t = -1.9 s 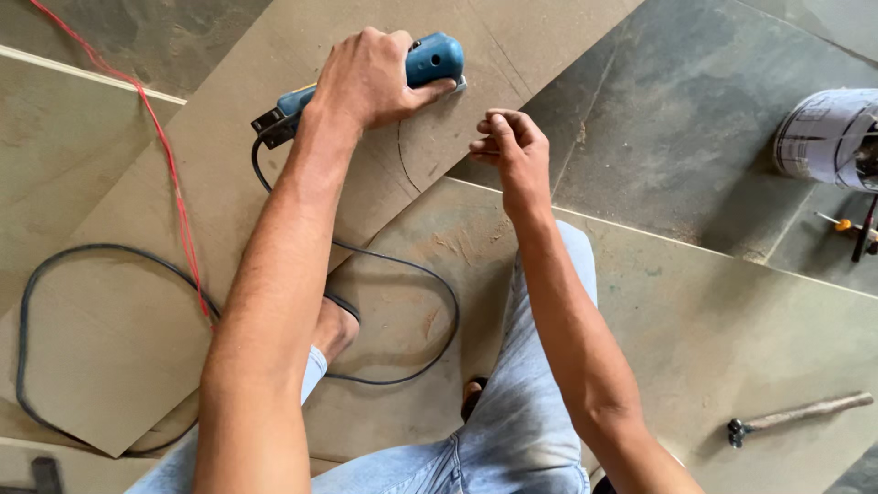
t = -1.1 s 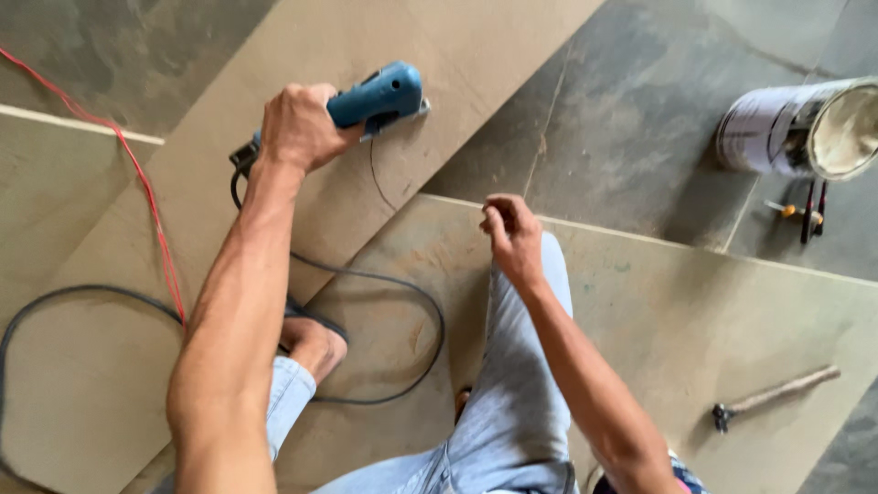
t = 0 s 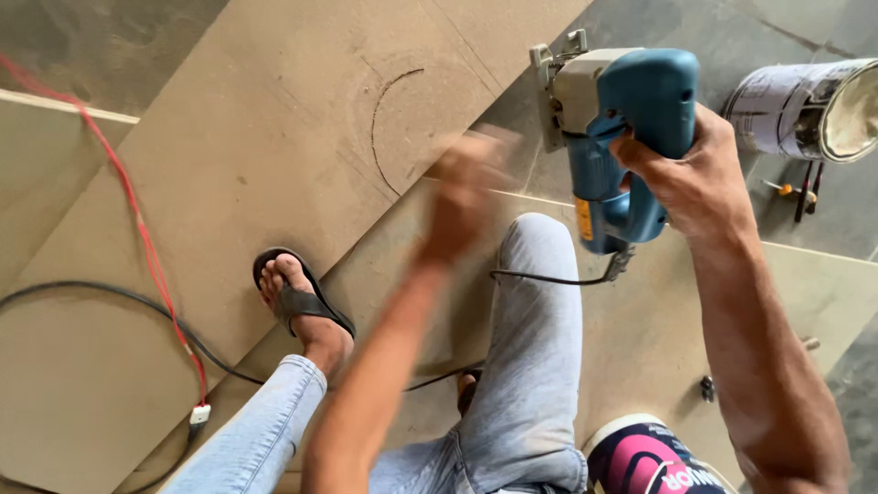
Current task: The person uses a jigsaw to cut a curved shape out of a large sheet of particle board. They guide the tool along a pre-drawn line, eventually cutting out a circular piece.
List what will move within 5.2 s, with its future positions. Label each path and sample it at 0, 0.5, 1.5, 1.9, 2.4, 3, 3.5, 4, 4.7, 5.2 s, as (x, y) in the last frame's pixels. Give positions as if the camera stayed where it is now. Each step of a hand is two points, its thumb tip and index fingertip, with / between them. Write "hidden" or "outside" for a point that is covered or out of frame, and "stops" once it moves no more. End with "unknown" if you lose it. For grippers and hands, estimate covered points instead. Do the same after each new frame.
blue and grey corded jigsaw: (624, 123) (579, 35) (558, 93) (543, 109) (562, 128) (515, 98) (511, 103) stops
left hand: (491, 165)/(496, 148) (338, 120)/(312, 78) (322, 117)/(298, 69) (380, 91)/(352, 37) (344, 46)/outside (445, 98)/(449, 74) (442, 85)/(443, 73) (440, 79)/(444, 65) stops
right hand: (618, 147)/(625, 129) (576, 80)/(585, 44) (556, 127)/(581, 114) (548, 144)/(570, 125) (549, 160)/(567, 135) (527, 137)/(535, 115) (520, 141)/(534, 121) (518, 141)/(529, 121) (513, 136)/(530, 120) (513, 133)/(531, 118)

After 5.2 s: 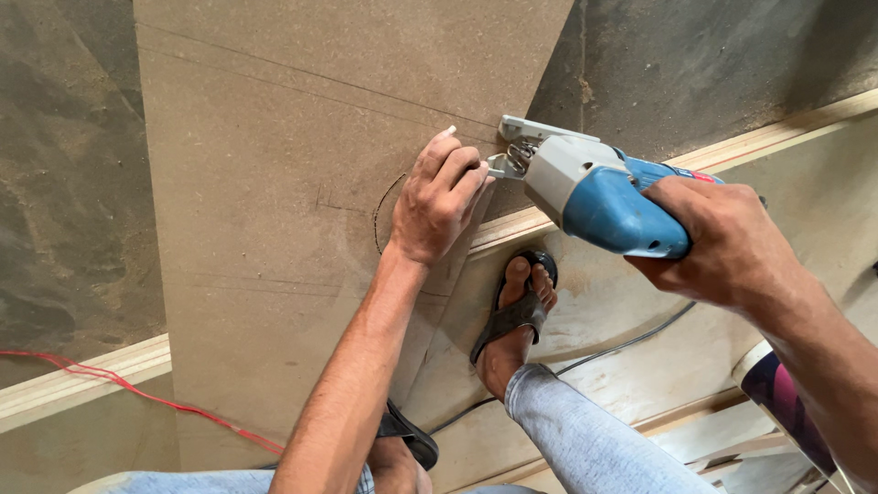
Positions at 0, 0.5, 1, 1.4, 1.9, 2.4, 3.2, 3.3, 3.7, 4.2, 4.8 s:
left hand: (492, 181)/(486, 168) (494, 181)/(486, 169) (486, 183)/(482, 170) (389, 215)/(378, 170) (384, 204)/(373, 157) stops

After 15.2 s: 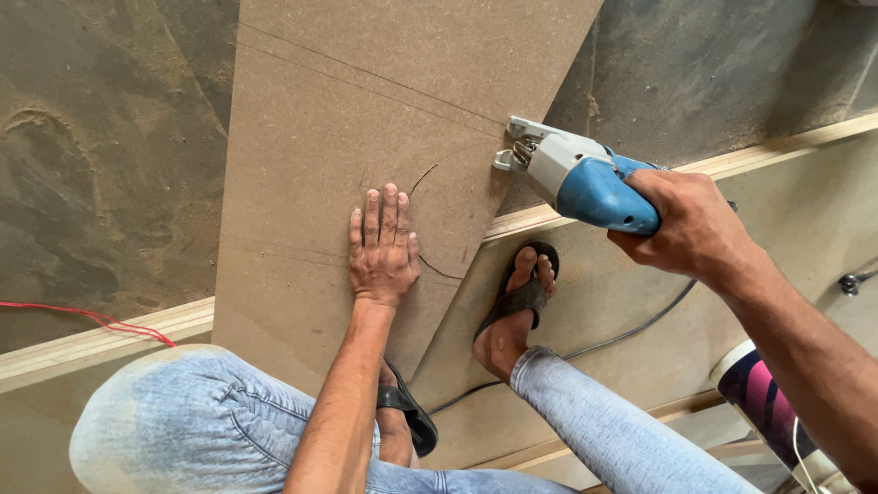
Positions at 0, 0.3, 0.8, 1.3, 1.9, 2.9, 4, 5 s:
right hand: (614, 227)/(627, 211) (613, 227)/(627, 209) (617, 229)/(630, 209) (614, 228)/(629, 211) (614, 227)/(630, 211) (615, 227)/(628, 207) (619, 220)/(633, 197) (623, 215)/(631, 193)

